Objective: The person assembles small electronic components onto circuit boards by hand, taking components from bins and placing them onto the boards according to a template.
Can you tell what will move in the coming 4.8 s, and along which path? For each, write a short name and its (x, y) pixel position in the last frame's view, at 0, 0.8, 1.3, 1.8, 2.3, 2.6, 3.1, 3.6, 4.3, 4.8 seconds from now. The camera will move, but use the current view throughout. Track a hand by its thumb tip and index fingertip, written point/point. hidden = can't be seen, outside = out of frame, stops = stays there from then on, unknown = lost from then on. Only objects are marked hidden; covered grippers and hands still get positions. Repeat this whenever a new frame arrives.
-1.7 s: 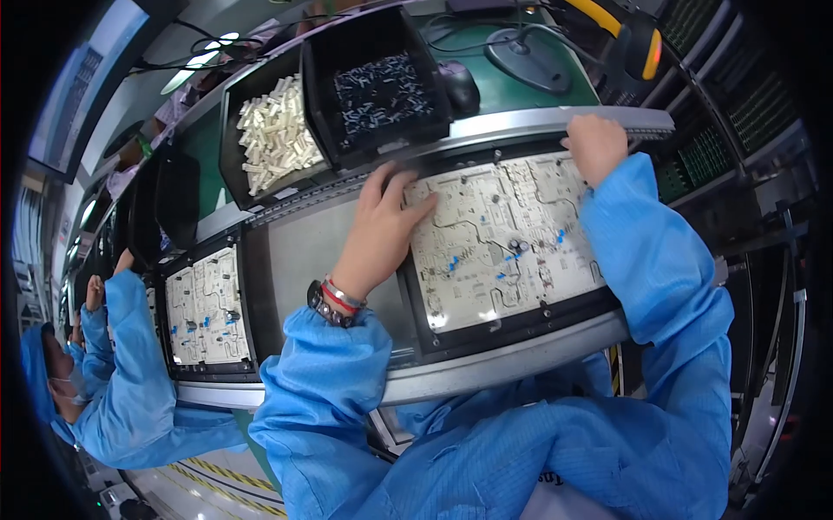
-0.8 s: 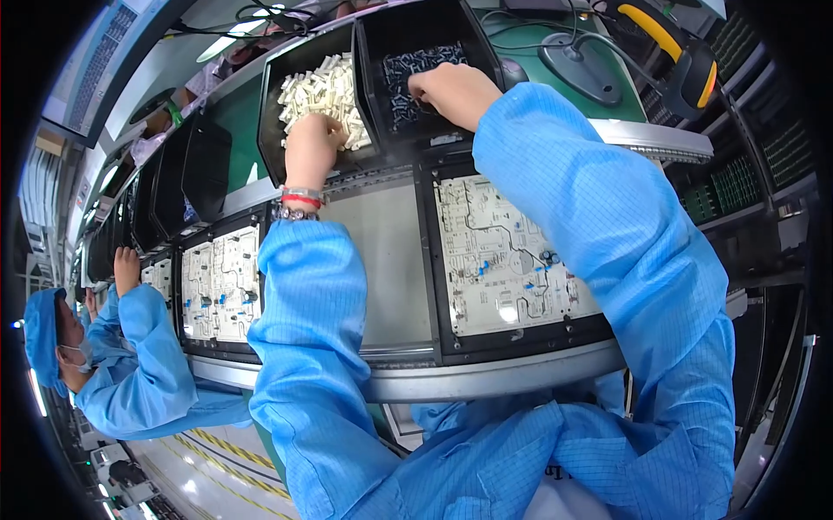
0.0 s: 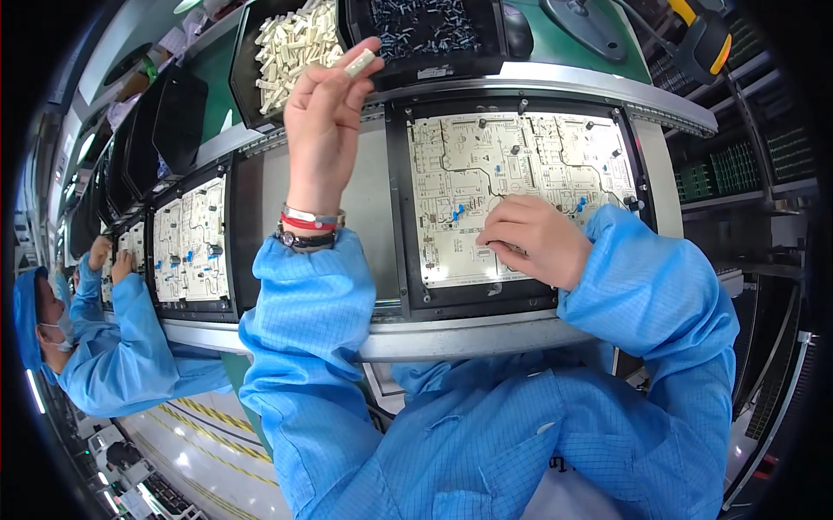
small white connector: (361, 61) (416, 123) (442, 122) hidden hidden hidden hidden hidden hidden hidden
small black capacitor: (480, 243) (464, 239) hidden hidden hidden hidden (416, 252) stops
small black capacitor: hidden hidden hidden hidden hidden outside (606, 153) (572, 212) (550, 231) (547, 257)
small white connector: hidden hidden hidden hidden hidden hidden hidden (323, 73) (280, 51) (439, 128)
left hand: (342, 69)/(342, 75) (420, 125)/(433, 112) (437, 124)/(447, 110) (500, 184)/(508, 152) (500, 182)/(510, 142) (500, 175)/(522, 145) (317, 54)/(315, 52) (314, 75)/(320, 68) (260, 47)/(270, 48) (428, 129)/(429, 110)
right hand: (497, 247)/(487, 241) (485, 259)/(472, 247) (482, 257)/(455, 226) (477, 42)/(477, 37) (433, 19)/(425, 19) outside (594, 166)/(586, 158) (573, 226)/(565, 213) (558, 240)/(553, 231) (597, 247)/(586, 241)

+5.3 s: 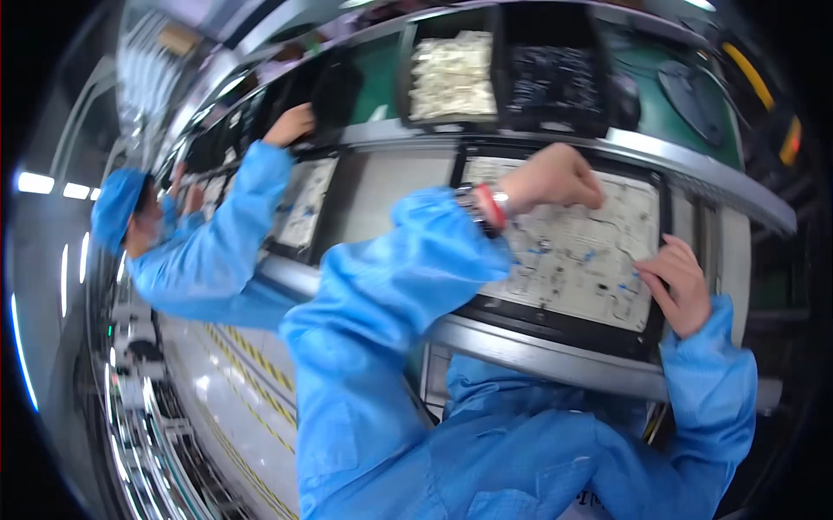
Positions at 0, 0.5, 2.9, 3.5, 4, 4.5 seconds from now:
white circuit board: hidden hidden outside outside (701, 463) (761, 217)
small white connector: (596, 205) (613, 207) hidden hidden hidden hidden
left hand: (595, 203)/(593, 206) (609, 206)/(621, 211) (617, 233)/(627, 213) (654, 233)/(668, 213) (393, 187)/(405, 168) (305, 347)/(298, 341)
right hand: (650, 275)/(644, 266) (667, 252)/(663, 241) outside outside unknown

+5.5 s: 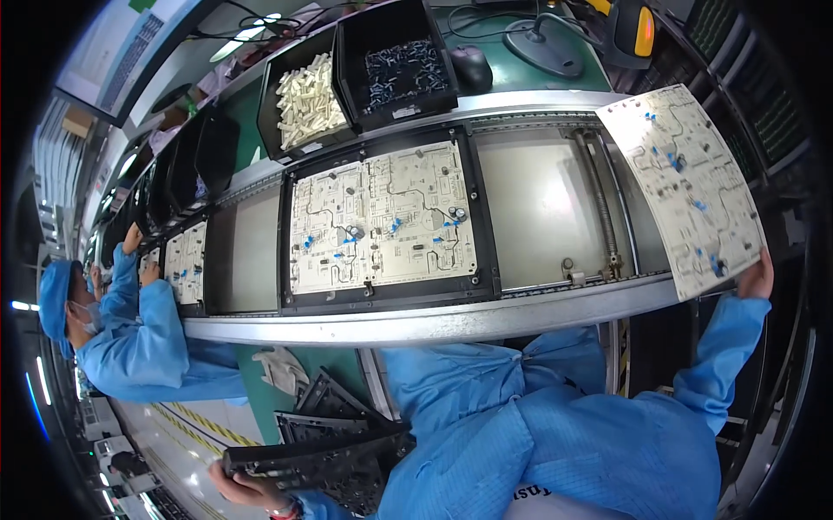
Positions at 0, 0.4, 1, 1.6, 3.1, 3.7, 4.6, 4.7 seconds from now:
white circuit board: (685, 186) (700, 248) (593, 250) (477, 285) (578, 195) (559, 189) stops
black board carrier frame: (325, 461) (447, 305) (431, 297) (465, 289) (574, 201) (556, 195) stops
left hand: (231, 472)/(212, 460) (379, 252)/(371, 221) (481, 142)/(482, 138) (500, 173)/(468, 166) (482, 177)/(451, 137) (522, 253)/(539, 203) (519, 248)/(530, 209) (512, 256)/(523, 219)
right hand: (763, 251)/(753, 234) (764, 289)/(756, 262) (700, 126)/(674, 119) (555, 185)/(554, 180) (635, 139)/(628, 141) (639, 233)/(623, 175) (617, 218)/(603, 198) (612, 243)/(598, 219)

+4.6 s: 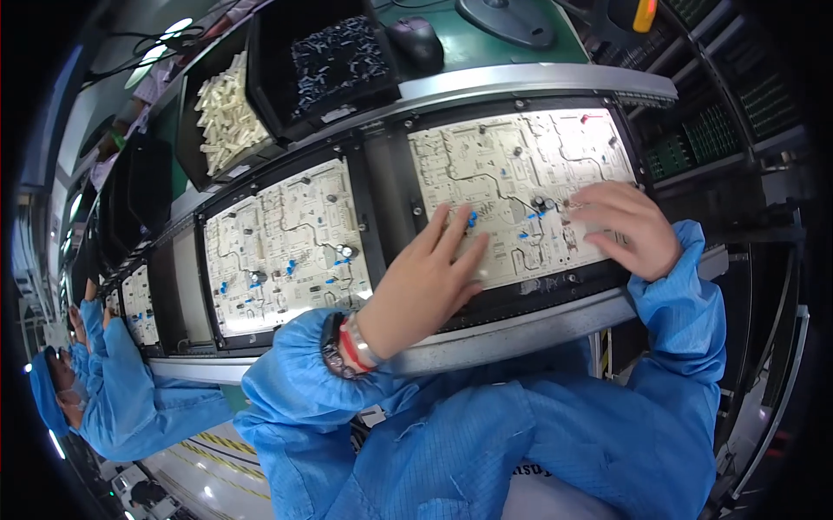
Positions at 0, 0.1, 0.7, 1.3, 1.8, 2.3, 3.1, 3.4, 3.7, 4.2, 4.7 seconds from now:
left hand: (472, 285)/(484, 237) (464, 295)/(477, 251) (458, 299)/(472, 259) (440, 234)/(471, 205) (412, 138)/(427, 102) (415, 139)/(417, 128) (406, 154)/(408, 138) (391, 160)/(406, 123) (266, 86)/(274, 72) (277, 130)/(279, 124) (288, 126)/(286, 125)
right hand: (595, 241)/(580, 217) (588, 272)/(572, 245) (589, 264)/(578, 258) (657, 256)/(645, 228) (653, 251)/(653, 230) (551, 109)/(540, 85) (606, 109)/(609, 104) (588, 107)/(587, 99) (391, 58)/(367, 44) (359, 64)/(368, 57) (430, 60)/(420, 53)

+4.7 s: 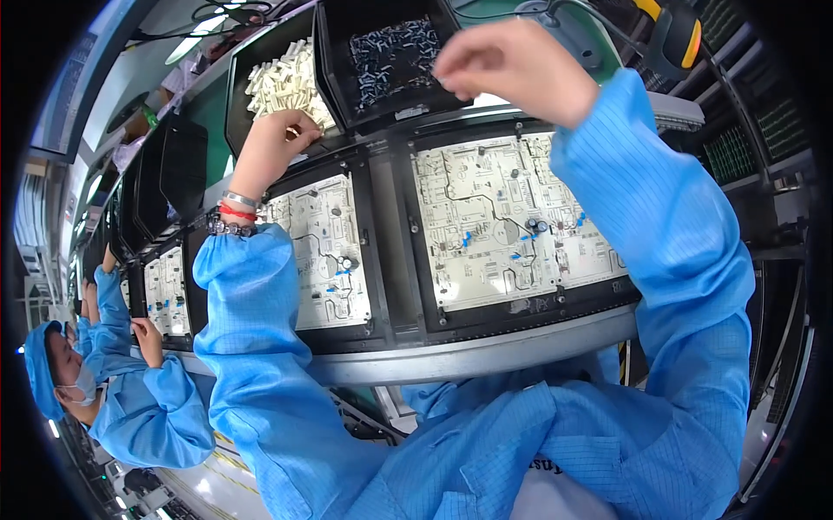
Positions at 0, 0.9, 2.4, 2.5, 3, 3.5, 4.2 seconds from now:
small white connector: (297, 131) (355, 138) hidden hidden hidden hidden hidden
small black capacitor: (439, 78) (485, 262) (445, 275) stops
small black capacitor: hidden hidden hidden hidden (384, 24) (482, 2) (615, 179)
left hand: (312, 135)/(310, 133) (325, 137)/(345, 125) (514, 203)/(510, 181) (513, 201)/(511, 178) (507, 192)/(510, 172) (517, 199)/(525, 185) (325, 120)/(325, 115)
right hand: (451, 81)/(441, 74) (497, 269)/(500, 265) (442, 74)/(435, 69) (436, 74)/(429, 70) (416, 51)/(414, 51) (511, 6)/outside (616, 188)/(611, 179)

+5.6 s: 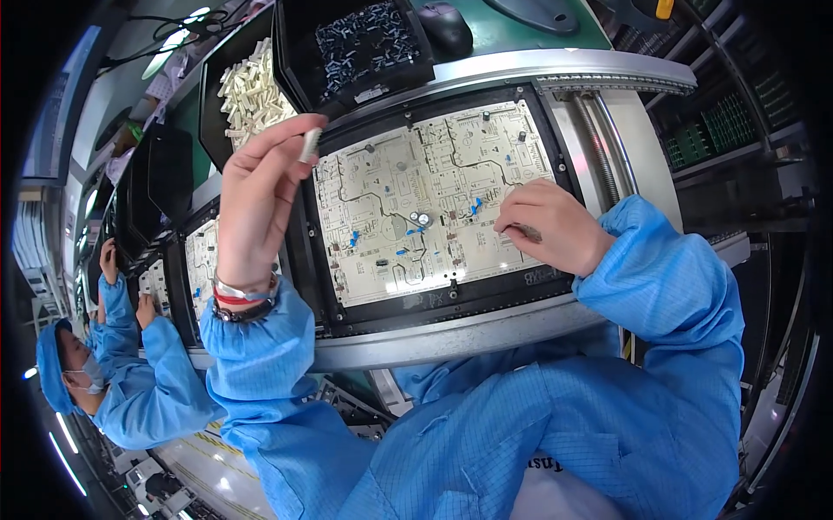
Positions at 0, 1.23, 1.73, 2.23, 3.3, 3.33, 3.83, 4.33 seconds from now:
white circuit board: hidden hidden hidden (645, 421) (588, 489) (587, 488) (662, 415) (626, 151)
small black capacitor: (500, 230) (351, 257) stops
small white connector: (310, 144) (520, 146) hidden hidden hidden hidden hidden hidden
left hand: (294, 139)/(312, 117) (525, 163)/(530, 130) (522, 144)/(540, 123) (500, 213)/(533, 199) (400, 191)/(422, 183) (398, 189)/(422, 181) (301, 245)/(322, 222) (201, 392)/(193, 387)
right hand: (513, 235)/(505, 230) (711, 196)/(703, 171) (734, 294)/(731, 275) (637, 421)/(639, 427) (642, 462)/(645, 458) (640, 473)/(643, 469) outside/(672, 504) (706, 270)/(697, 243)

